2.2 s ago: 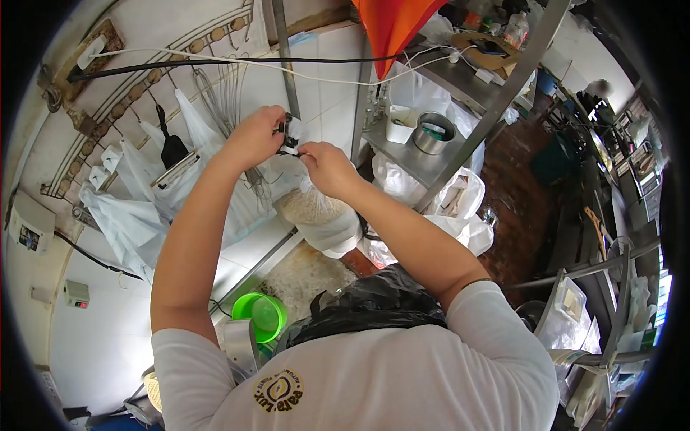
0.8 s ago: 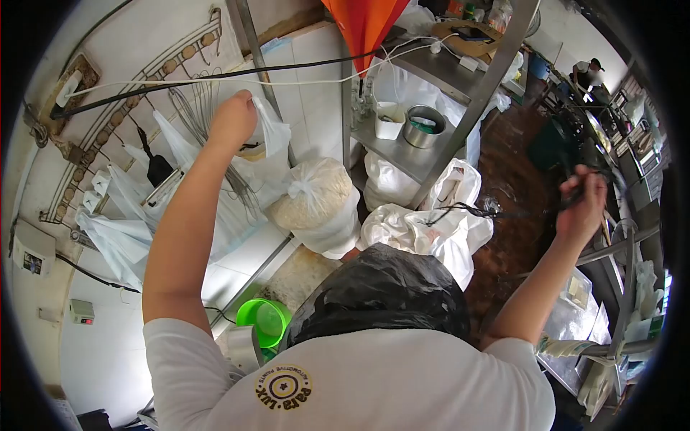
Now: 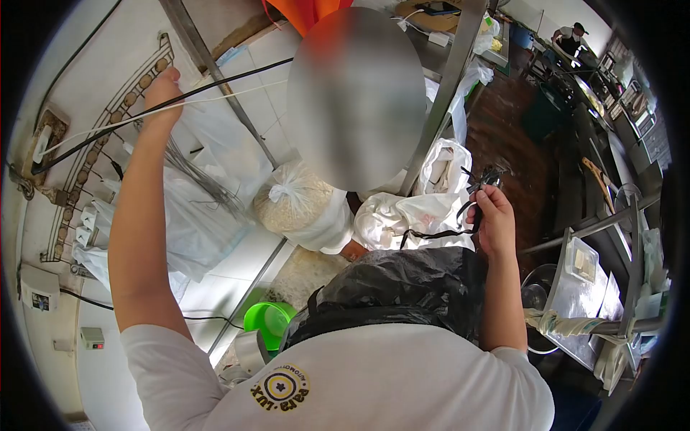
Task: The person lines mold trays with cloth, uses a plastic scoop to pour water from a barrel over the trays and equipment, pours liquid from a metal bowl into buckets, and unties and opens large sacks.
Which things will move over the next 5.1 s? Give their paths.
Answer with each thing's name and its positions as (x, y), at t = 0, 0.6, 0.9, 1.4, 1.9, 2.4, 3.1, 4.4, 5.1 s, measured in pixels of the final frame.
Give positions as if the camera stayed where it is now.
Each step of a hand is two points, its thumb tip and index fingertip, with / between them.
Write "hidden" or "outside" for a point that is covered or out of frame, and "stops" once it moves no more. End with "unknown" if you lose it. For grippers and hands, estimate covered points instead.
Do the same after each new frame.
translucent white plastic bag: (223, 153) (224, 159) (224, 162) (229, 160) (229, 160) (233, 159) (223, 169) (226, 158) (226, 158)
bunch of black plastic strips: (477, 205) (505, 191) (518, 179) (513, 192) (500, 234) (484, 210) (541, 249) (343, 219) (452, 278)
left hand: (173, 85)/(177, 75) (154, 85)/(159, 70) (164, 96)/(165, 81) (210, 133)/(203, 112) (252, 181)/(247, 170) (200, 135)/(199, 134) (200, 145)/(201, 142) (347, 295)/(342, 293) (403, 277)/(412, 269)
right hand: (481, 192)/(477, 191) (517, 185)/(513, 180) (529, 182)/(525, 176) (514, 196)/(512, 188) (515, 225)/(510, 219) (495, 200)/(493, 200) (555, 239)/(550, 238) (328, 219)/(320, 218) (439, 292)/(431, 286)

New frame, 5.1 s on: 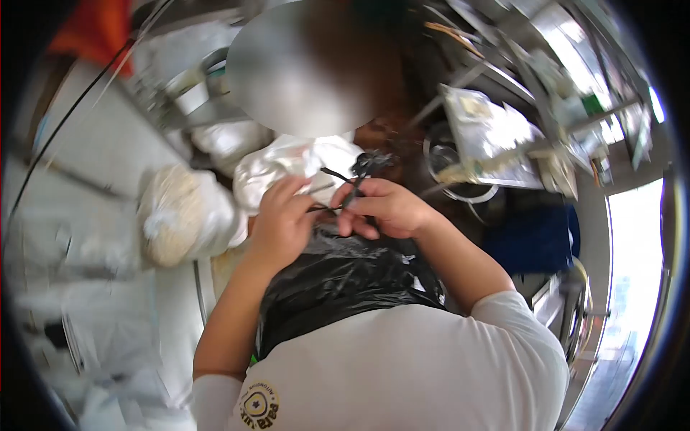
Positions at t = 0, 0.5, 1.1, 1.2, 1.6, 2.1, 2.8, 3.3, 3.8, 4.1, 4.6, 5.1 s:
bunch of black plastic strips: (356, 183) (483, 250) (480, 144) stops
single black plastic strip: (321, 205) (238, 255) (334, 193) (335, 192) (433, 170) (414, 170) (364, 157) (344, 153) (359, 151) (365, 153) (377, 157) (389, 162)
white flour sack with red print: (318, 159) (318, 159) (318, 159) (318, 159) (318, 159) (318, 159) (336, 150) (332, 160) (345, 161) (376, 159) (392, 155) (390, 176)
left hand: (308, 214)/(309, 200) (210, 238)/(217, 244) (332, 203)/(327, 203) (335, 200)/(330, 201) (433, 174)/(426, 173) (394, 173)/(387, 173) (334, 177)/(314, 183) (320, 168)/(313, 176) (318, 171)/(313, 169) (367, 183)/(356, 178) (379, 162)/(377, 158) (381, 170)/(387, 170)
right hand: (352, 203)/(339, 203) (493, 236)/(492, 240) (493, 150)/(492, 145) (490, 157)/(490, 153) (474, 181)/(472, 175) (453, 172)/(445, 171) (374, 154)/(376, 137) (327, 162)/(330, 159) (353, 164)/(351, 164) (386, 188)/(384, 184) (384, 185)/(382, 180) (385, 194)/(383, 191)

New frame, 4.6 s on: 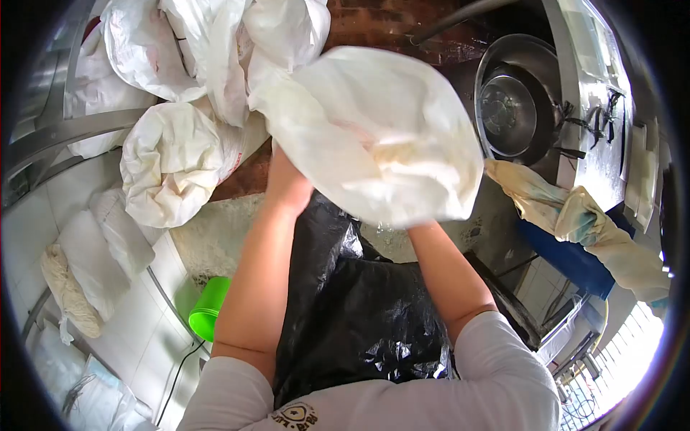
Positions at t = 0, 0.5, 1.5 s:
single black plastic strip: (352, 101) (379, 116) (272, 157)
white flour sack with red print: (367, 140) (360, 167) (332, 118)
left hand: (332, 149)/(333, 128) (355, 143)/(373, 136) (268, 172)/(264, 174)
right hand: (362, 174)/(360, 157) (366, 183)/(367, 169) (335, 121)/(353, 125)

